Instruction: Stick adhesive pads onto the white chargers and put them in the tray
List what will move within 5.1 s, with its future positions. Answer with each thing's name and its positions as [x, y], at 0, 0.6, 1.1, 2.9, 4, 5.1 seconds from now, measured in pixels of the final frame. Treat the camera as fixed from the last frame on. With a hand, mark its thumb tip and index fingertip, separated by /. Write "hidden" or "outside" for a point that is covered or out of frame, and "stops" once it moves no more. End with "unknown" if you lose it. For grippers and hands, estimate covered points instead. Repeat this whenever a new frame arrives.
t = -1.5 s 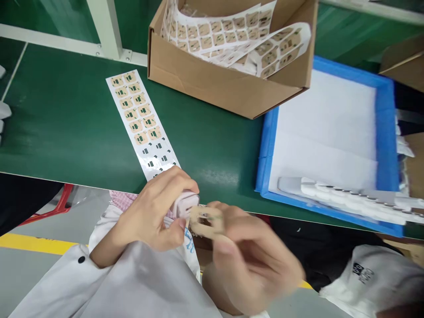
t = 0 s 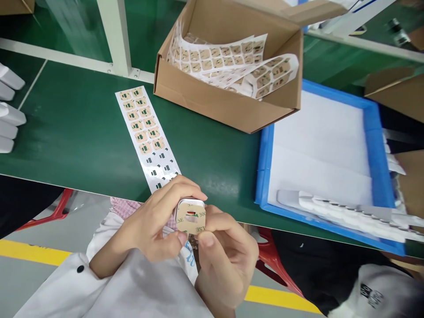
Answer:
white USB charger: [189, 212] [191, 213] [191, 213] [191, 207] [181, 201] [179, 226]
tan adhesive pad: [191, 217] [193, 218] [193, 217] [193, 212] [183, 202] [181, 230]
left hand: [200, 246]/[211, 202] [202, 243]/[211, 205] [199, 242]/[213, 204] [194, 221]/[208, 197] [178, 204]/[192, 189] [146, 253]/[166, 168]
right hand: [203, 229]/[196, 237] [202, 229]/[196, 239] [202, 229]/[196, 239] [197, 218]/[197, 233] [202, 203]/[198, 205] [207, 240]/[197, 226]

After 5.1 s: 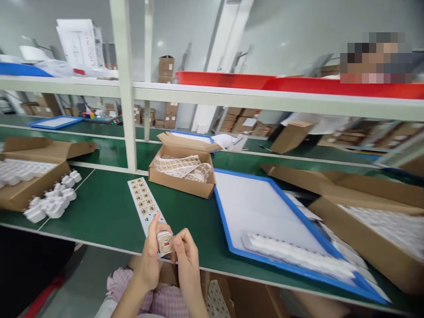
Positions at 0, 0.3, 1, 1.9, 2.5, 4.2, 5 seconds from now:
white USB charger: [164, 242] [151, 241] hidden [240, 225] [242, 233] [250, 235] [250, 235]

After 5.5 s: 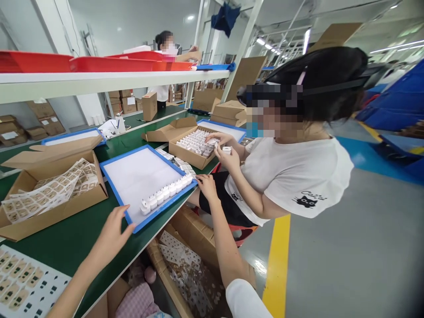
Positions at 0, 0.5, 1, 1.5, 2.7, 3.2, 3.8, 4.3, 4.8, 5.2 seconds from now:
white USB charger: [145, 208] [144, 206] [134, 192] [131, 194] [135, 212] [144, 208] [147, 209] [149, 214] stops
white sheet of adhesive pads: [28, 284] [28, 284] [28, 284] [28, 284] [28, 284] [28, 284] hidden hidden [51, 293] [70, 295]
left hand: [138, 220]/[134, 205] [148, 208]/[145, 203] [127, 187]/[134, 186] [128, 189]/[130, 186] [146, 214]/[140, 208] [147, 214]/[147, 198] [153, 214]/[152, 199] unknown
right hand: [193, 179]/[195, 175] [193, 177]/[195, 173] [178, 197]/[171, 193] [172, 222]/[164, 213] [186, 222]/[179, 222] [160, 204]/[150, 193] [154, 201]/[153, 195] unknown

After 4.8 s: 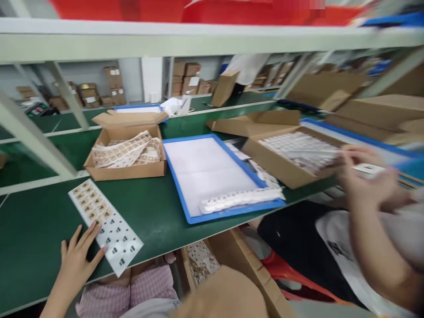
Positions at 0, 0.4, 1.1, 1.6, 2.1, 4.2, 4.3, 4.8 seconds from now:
white sheet of adhesive pads: [105, 225] [111, 241] [105, 252] [97, 256] [101, 258] [114, 246] stops
left hand: [98, 241]/[100, 224] [110, 251]/[114, 229] [115, 244]/[123, 229] [117, 266]/[124, 249] [117, 268]/[125, 250] outside outside outside
right hand: [150, 317]/[145, 299] [116, 242]/[112, 227] [121, 247]/[118, 234] [125, 265]/[123, 254] [126, 257]/[124, 263] [130, 246]/[143, 238] stops

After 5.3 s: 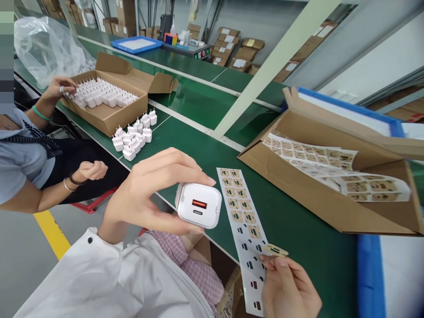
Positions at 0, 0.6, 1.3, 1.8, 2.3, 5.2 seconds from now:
white USB charger: [199, 206] [202, 213] [187, 209] [261, 235] hidden hidden
tan adhesive pad: [275, 251] [279, 250] [298, 253] [298, 234] hidden hidden
left hand: [216, 237]/[222, 194] [222, 246]/[220, 200] [202, 244]/[210, 189] [269, 253]/[252, 216] unknown
right hand: [274, 255]/[277, 258] [276, 253]/[278, 259] [291, 254]/[292, 265] [324, 255]/[284, 244] unknown

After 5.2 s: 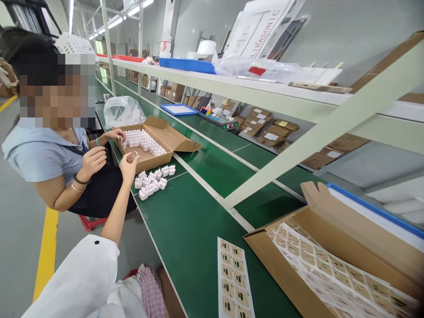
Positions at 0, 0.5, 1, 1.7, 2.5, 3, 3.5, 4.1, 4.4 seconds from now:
white sheet of adhesive pads: [236, 290] [236, 290] [236, 290] [221, 293] outside hidden hidden outside outside
tan adhesive pad: hidden hidden outside outside [309, 304] [277, 300] [277, 300] [271, 295] [269, 293]
right hand: [126, 151]/[109, 152] [126, 151]/[127, 148] outside outside [330, 315]/outside [277, 297]/[271, 300] [279, 307]/[267, 298] [270, 293]/[263, 298] [270, 295]/[263, 298]

